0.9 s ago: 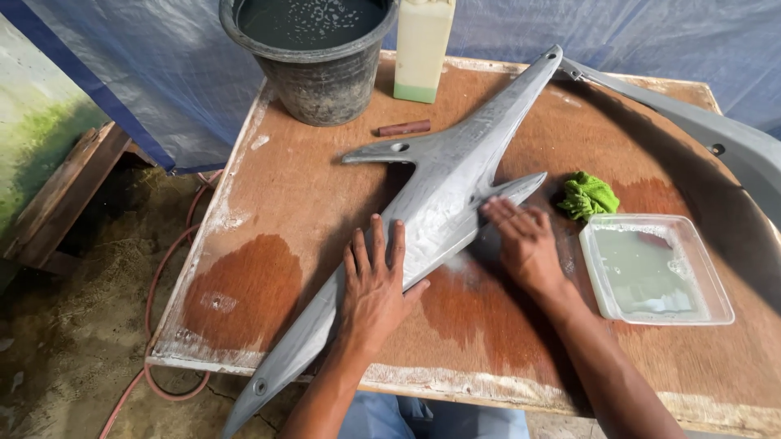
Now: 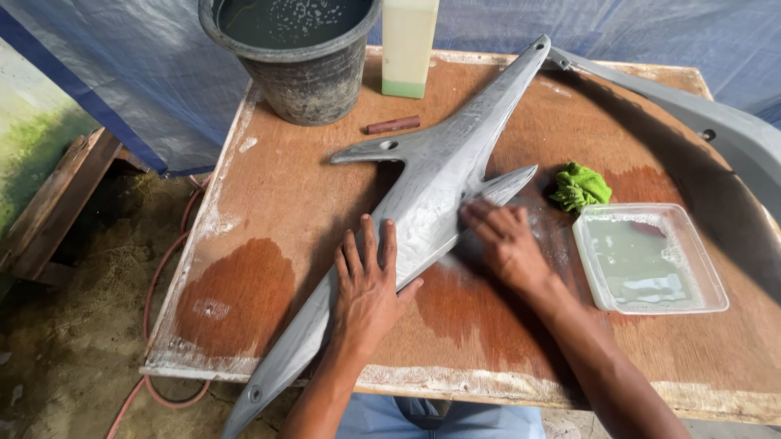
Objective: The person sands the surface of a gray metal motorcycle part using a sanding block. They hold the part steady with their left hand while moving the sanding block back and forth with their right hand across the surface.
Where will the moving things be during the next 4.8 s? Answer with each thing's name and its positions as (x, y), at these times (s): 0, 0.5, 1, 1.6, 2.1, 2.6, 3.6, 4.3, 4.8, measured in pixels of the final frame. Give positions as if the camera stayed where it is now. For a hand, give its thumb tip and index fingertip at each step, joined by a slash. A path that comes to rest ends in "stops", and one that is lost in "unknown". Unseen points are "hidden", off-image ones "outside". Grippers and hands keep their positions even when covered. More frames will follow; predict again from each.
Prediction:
gray pronged motorcycle panel: (426, 205) (427, 205) (436, 202) (436, 201) (440, 191) stops
small dark sanding pad: (472, 211) (443, 246) (462, 231) (461, 229) (458, 221) (487, 195) (456, 231) (449, 235) (471, 210)
left hand: (418, 283)/(389, 223) (418, 282)/(393, 224) (426, 282)/(399, 222) (423, 279)/(391, 221) (420, 259)/(395, 196) (424, 259)/(402, 191) (426, 269)/(406, 198) stops
right hand: (472, 236)/(454, 214) (443, 261)/(427, 247) (461, 251)/(440, 235) (465, 249)/(442, 228) (465, 240)/(440, 220) (488, 227)/(457, 202) (457, 245)/(439, 232) (451, 251)/(430, 235) (473, 233)/(445, 214)

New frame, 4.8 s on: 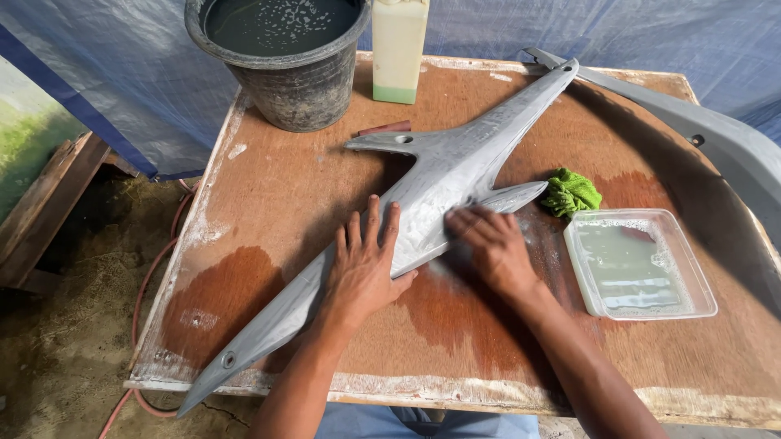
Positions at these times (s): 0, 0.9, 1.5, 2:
small dark sanding pad: (459, 217) (454, 222) (444, 234) (467, 211)
right hand: (461, 240)/(433, 221) (463, 241)/(438, 223) (454, 250)/(426, 236) (466, 236)/(452, 211)

